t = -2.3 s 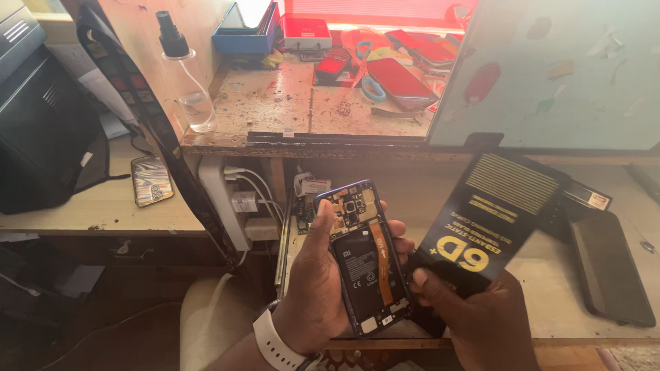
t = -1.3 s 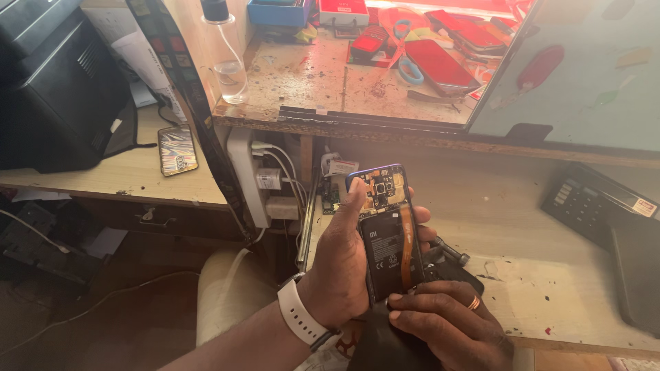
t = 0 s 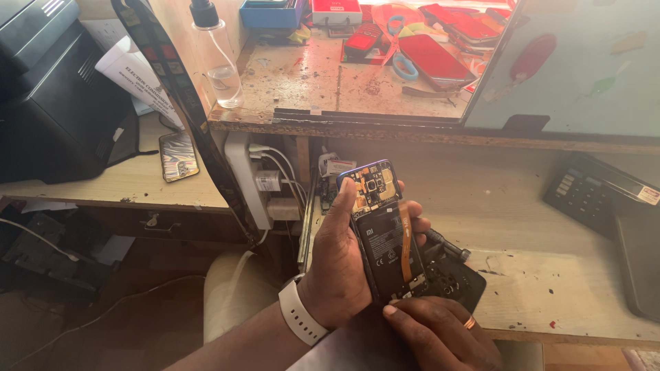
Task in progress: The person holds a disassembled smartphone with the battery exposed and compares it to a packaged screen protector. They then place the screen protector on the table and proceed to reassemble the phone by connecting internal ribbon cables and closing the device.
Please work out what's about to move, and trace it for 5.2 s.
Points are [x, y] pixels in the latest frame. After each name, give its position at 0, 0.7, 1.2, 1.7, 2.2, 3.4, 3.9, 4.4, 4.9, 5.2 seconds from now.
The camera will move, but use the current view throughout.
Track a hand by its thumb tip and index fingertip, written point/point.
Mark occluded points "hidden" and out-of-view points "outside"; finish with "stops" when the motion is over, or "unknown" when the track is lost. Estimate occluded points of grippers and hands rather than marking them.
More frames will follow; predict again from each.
opened smartphone with exposed battery: [384, 235] [404, 260] [409, 263] [407, 260] [403, 259] [395, 251] [402, 263] [407, 266] stops
black 6D+ screen protector pack: [351, 345] [585, 224] [564, 247] [556, 222] [557, 250] [433, 287] [510, 196] [498, 193] [490, 196] [486, 196]
left hand: [341, 184]/[396, 188] [352, 182]/[434, 208] [354, 194]/[447, 209] [355, 197]/[432, 208] [353, 211]/[423, 214] [355, 218]/[417, 211] [353, 193]/[430, 213] [357, 190]/[430, 218] [360, 186]/[429, 222] [360, 185]/[430, 225]
right hand: [398, 330]/[392, 306] [476, 271]/[485, 254] [449, 260]/[461, 251] [445, 256]/[448, 235] [441, 256]/[452, 242] [437, 267]/[443, 244] [439, 247]/[447, 251] [445, 249]/[447, 244] stops

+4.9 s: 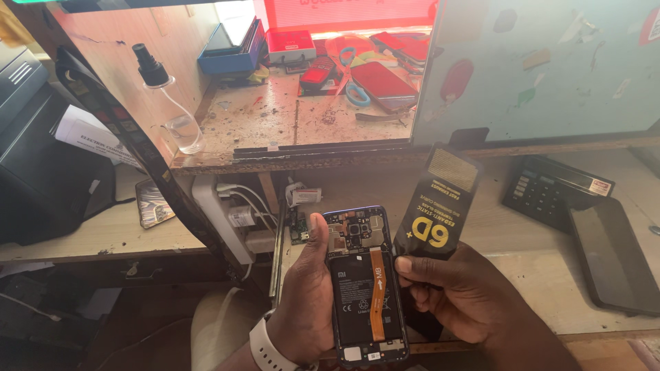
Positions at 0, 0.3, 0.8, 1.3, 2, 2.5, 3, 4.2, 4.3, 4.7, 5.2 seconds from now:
opened smartphone with exposed battery: [364, 284] [365, 286] [382, 251] [379, 255] [379, 254] [371, 239] [369, 240] [364, 243] [363, 243] [364, 243] [368, 240]
black 6D+ screen protector pack: [438, 208] [435, 209] [452, 190] [443, 187] [444, 197] [449, 216] [443, 214] [429, 217] [429, 217] [441, 205] [506, 201]
left hand: [313, 215]/[381, 241] [312, 214]/[383, 244] [343, 185]/[389, 195] [334, 189]/[388, 211] [330, 186]/[405, 221] [317, 179]/[380, 186] [319, 179]/[378, 190] [314, 190]/[371, 195] [315, 190]/[370, 194] [311, 182]/[378, 199] [301, 175]/[367, 182]
right hand: [407, 261]/[407, 263] [407, 262]/[406, 262] [405, 231]/[408, 238] [406, 248]/[406, 235] [411, 263]/[414, 249] [414, 275]/[418, 270] [410, 269]/[413, 268] [400, 260]/[406, 264] [401, 262]/[408, 269] [402, 265]/[399, 238] [442, 254]/[449, 241]

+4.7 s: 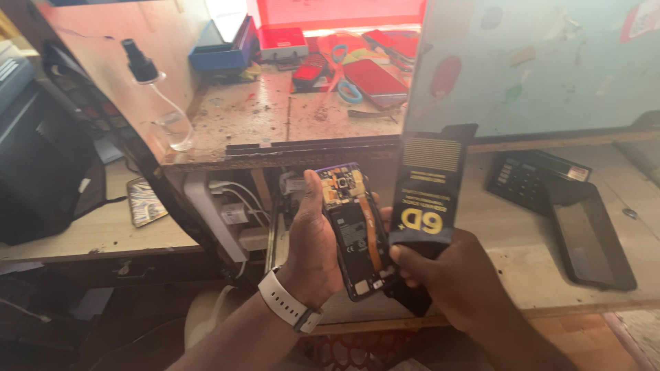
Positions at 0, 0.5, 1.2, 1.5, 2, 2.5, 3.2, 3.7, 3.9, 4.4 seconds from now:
opened smartphone with exposed battery: [356, 232] [360, 229] [402, 236] [399, 297] [375, 292] [375, 292] [374, 291] [374, 293] [374, 296] [373, 299]
black 6D+ screen protector pack: [429, 194] [491, 188] [484, 142] [391, 178] [486, 202] [480, 204] [467, 203] [426, 230] [447, 207] [442, 218]
left hand: [303, 174]/[369, 189] [293, 167]/[358, 172] [305, 200]/[360, 218] [385, 289]/[403, 290] [363, 281]/[379, 259] [370, 286]/[378, 263] [370, 284]/[374, 263] [372, 287]/[378, 271] [366, 280]/[374, 272] [359, 279]/[373, 278]
right hand: [393, 252]/[390, 227] [431, 241]/[437, 229] [457, 208]/[448, 188] [412, 254]/[398, 241] [423, 266]/[430, 262] [414, 264]/[422, 256] [405, 256]/[411, 251] [399, 264]/[405, 256] [402, 269]/[417, 274] [395, 276]/[408, 285]

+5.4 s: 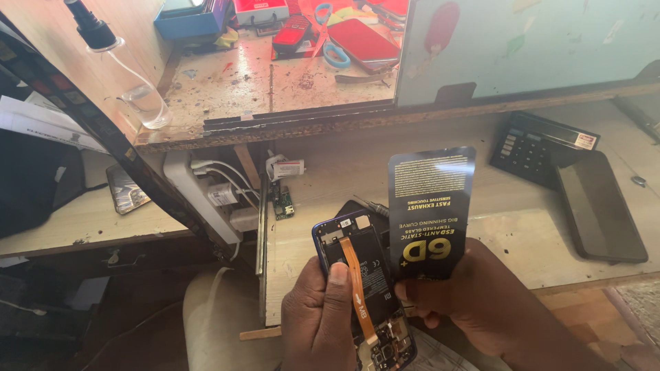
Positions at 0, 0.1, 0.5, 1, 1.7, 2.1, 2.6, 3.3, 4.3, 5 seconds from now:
opened smartphone with exposed battery: [364, 291] [362, 291] [354, 284] [343, 277] [346, 272] [345, 271] [347, 271] [346, 272] [337, 274] [336, 266]
black 6D+ screen protector pack: [430, 216] [427, 219] [427, 217] [428, 213] [429, 206] [425, 207] [430, 206] [422, 210] [420, 231] [426, 200]
left hand: [337, 264]/[366, 260] [335, 265]/[362, 258] [317, 244]/[354, 233] [290, 235]/[349, 229] [293, 226]/[352, 234] [293, 228]/[339, 226] [294, 226]/[342, 222] [293, 228]/[346, 230] [285, 229]/[366, 234] [280, 228]/[335, 226]
right hand: [398, 288]/[407, 286] [397, 293]/[406, 293] [402, 288]/[398, 289] [389, 283]/[385, 262] [387, 274]/[386, 255] [384, 266]/[378, 254] [386, 265]/[377, 247] [382, 271]/[373, 245] [380, 278]/[372, 249] [377, 261]/[370, 242]

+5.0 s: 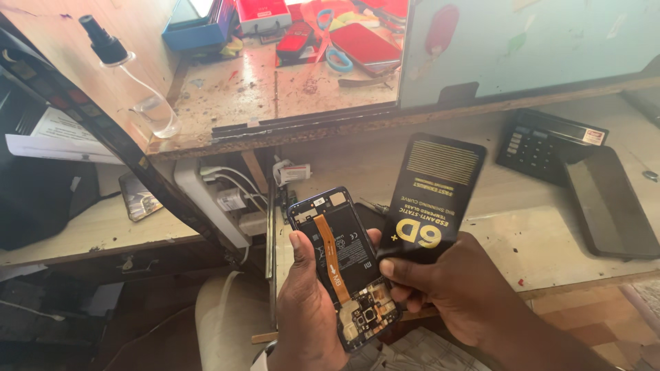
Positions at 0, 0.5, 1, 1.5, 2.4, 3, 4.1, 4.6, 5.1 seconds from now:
opened smartphone with exposed battery: [342, 268] [344, 276] [347, 275] [351, 277] stops
black 6D+ screen protector pack: [431, 202] [426, 209] [435, 214] [437, 215] [406, 246] [503, 190] hidden [462, 168] [440, 169]
left hand: [287, 232]/[341, 229] [289, 237]/[342, 231] [292, 233]/[351, 232] [297, 236]/[355, 236] [308, 230]/[362, 235] [299, 230]/[354, 230] [299, 235]/[356, 228] [301, 244]/[355, 229] [300, 247]/[352, 231]
right hand: [384, 263]/[377, 244] [391, 271]/[386, 256] [389, 271]/[379, 249] [392, 272]/[378, 251] [379, 304]/[379, 295] [454, 242]/[452, 243] [478, 283]/[488, 270] [423, 242]/[429, 230] [402, 234]/[405, 223]

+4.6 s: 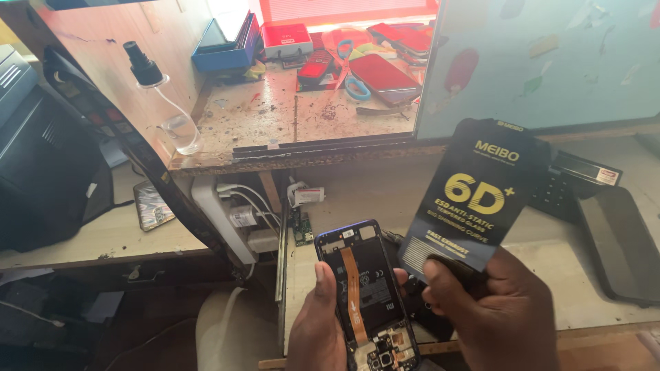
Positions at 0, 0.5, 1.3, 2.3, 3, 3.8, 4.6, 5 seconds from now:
opened smartphone with exposed battery: [367, 301] [364, 301] [366, 300] [373, 311] [364, 311] [358, 311] [358, 313] [366, 310]
black 6D+ screen protector pack: [474, 201] [454, 201] [442, 200] [431, 203] [419, 224] [418, 232] [430, 238] [438, 243]
left hand: [315, 266]/[367, 254] [314, 269]/[364, 256] [321, 270]/[361, 253] [334, 269]/[385, 274] [311, 257]/[366, 270] [302, 262]/[366, 265] [306, 266]/[370, 270] [309, 263]/[361, 261]
right hand: [434, 271]/[440, 260] [414, 262]/[417, 252] [394, 262]/[401, 260] [394, 273]/[403, 271] [395, 298]/[401, 289] [395, 304]/[398, 292] [398, 310]/[403, 308] [415, 311]/[421, 310]

